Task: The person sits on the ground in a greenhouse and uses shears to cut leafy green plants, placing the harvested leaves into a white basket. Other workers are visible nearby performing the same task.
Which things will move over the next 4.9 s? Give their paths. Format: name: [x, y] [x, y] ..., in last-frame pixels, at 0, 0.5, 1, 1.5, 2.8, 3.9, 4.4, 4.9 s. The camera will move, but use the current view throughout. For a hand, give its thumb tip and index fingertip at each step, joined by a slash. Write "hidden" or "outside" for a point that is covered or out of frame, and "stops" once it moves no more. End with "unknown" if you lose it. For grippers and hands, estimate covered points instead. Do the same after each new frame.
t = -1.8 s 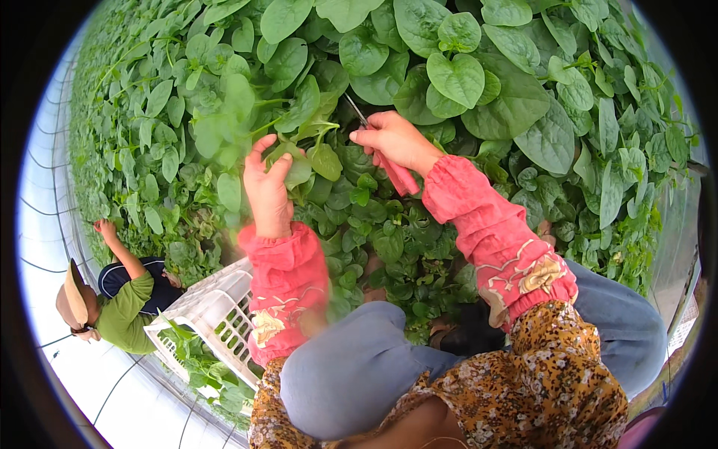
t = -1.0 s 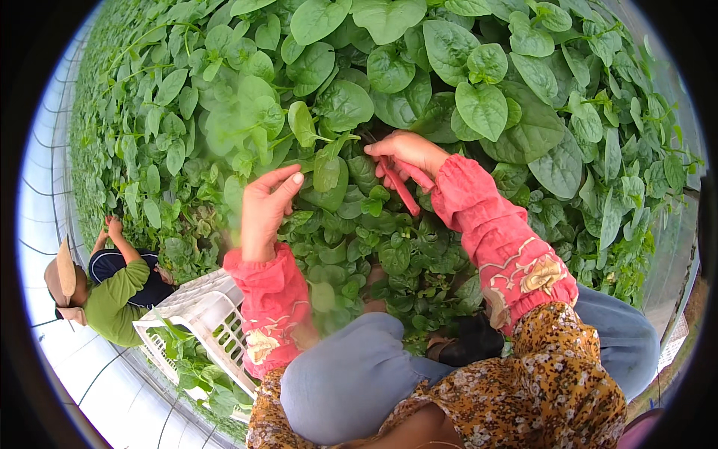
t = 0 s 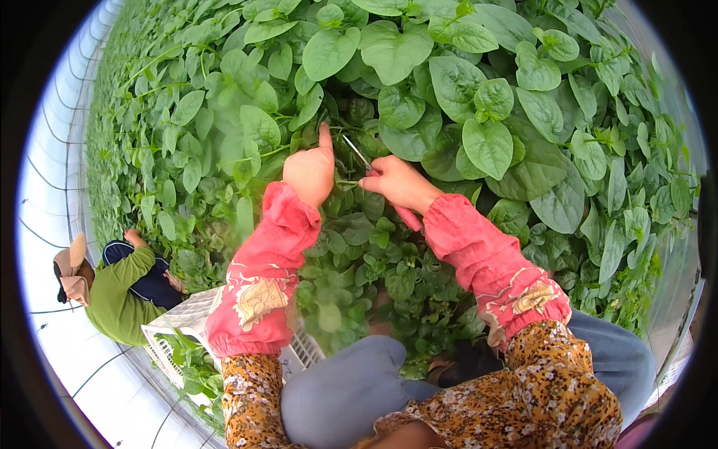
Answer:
red-handled shears: [379, 182] [394, 168] [392, 168] [385, 185] [383, 165] [367, 224] [421, 177] [438, 199]
bunch of leafy green shoots: [286, 140] [284, 144] [286, 150] [291, 168] [274, 183] [274, 183] [274, 183] [287, 181]
left hand: [317, 169]/[323, 121] [331, 156]/[337, 120] [339, 166]/[341, 160] [315, 214]/[321, 198] [312, 219]/[323, 198] [344, 240]/[347, 221] [328, 217]/[349, 194] [322, 207]/[327, 197]
right hand: [365, 181]/[374, 184] [374, 142]/[380, 160] [371, 148]/[380, 168] [360, 163]/[372, 179] [370, 170]/[386, 161] [346, 194]/[354, 217] [394, 162]/[407, 174] [412, 197]/[424, 201]

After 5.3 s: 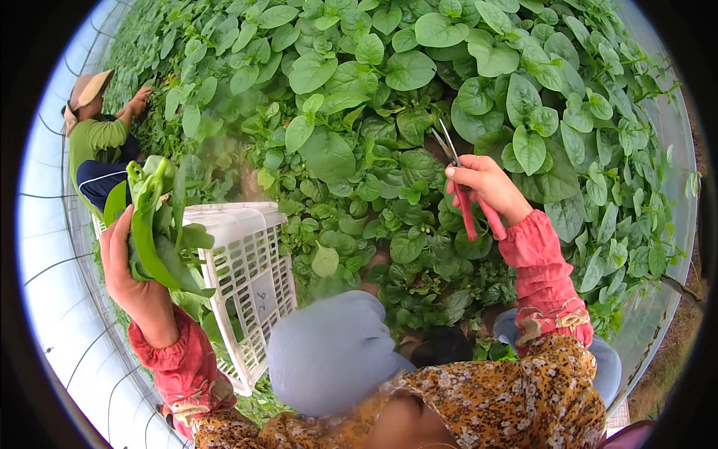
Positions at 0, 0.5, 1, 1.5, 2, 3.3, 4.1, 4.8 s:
red-handled shears: [462, 185] [462, 196] [442, 214] [420, 206] [423, 204] [385, 215] [376, 195] [359, 180]
bunch of leafy green shoots: [157, 230] [169, 273] stops
bunch of leafy green shoots: hidden hidden [392, 191] [380, 186] [367, 190] [334, 201] [320, 151] [315, 129]
left hand: [158, 236]/[136, 205] [210, 233]/[197, 191] [387, 202]/[385, 184] [380, 188]/[374, 185] [362, 182]/[364, 159] [328, 201]/[327, 196] [347, 169]/[343, 135] [329, 148]/[298, 146]
right hand: [452, 170]/[452, 180] [446, 176]/[447, 189] [427, 205]/[434, 215] [400, 195]/[414, 207] [406, 191]/[416, 203] [364, 197]/[376, 213] [366, 169]/[369, 189] [338, 170]/[350, 174]

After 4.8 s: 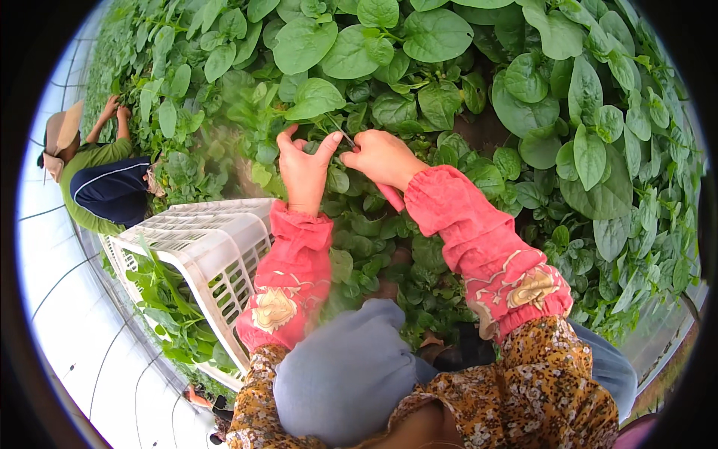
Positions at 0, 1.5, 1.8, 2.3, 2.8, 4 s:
red-handled shears: [372, 171] [467, 186] [554, 214] [532, 265] [482, 248] [496, 242]
bunch of leafy green shoots: [314, 110] [159, 306] [163, 323] [177, 326] stops
small leafy green sprig: hidden hidden [469, 186] [469, 186] [438, 172] [432, 169]
left hand: [333, 135]/[295, 133] [139, 304]/[134, 283] [130, 356]/[135, 357] [465, 230]/[457, 207] [428, 190]/[417, 187] [430, 176]/[430, 166]
right hand: [347, 162]/[361, 163] [454, 162]/[449, 177] [551, 189]/[535, 198] [525, 248]/[521, 257] [475, 227]/[474, 243] [494, 215]/[487, 229]

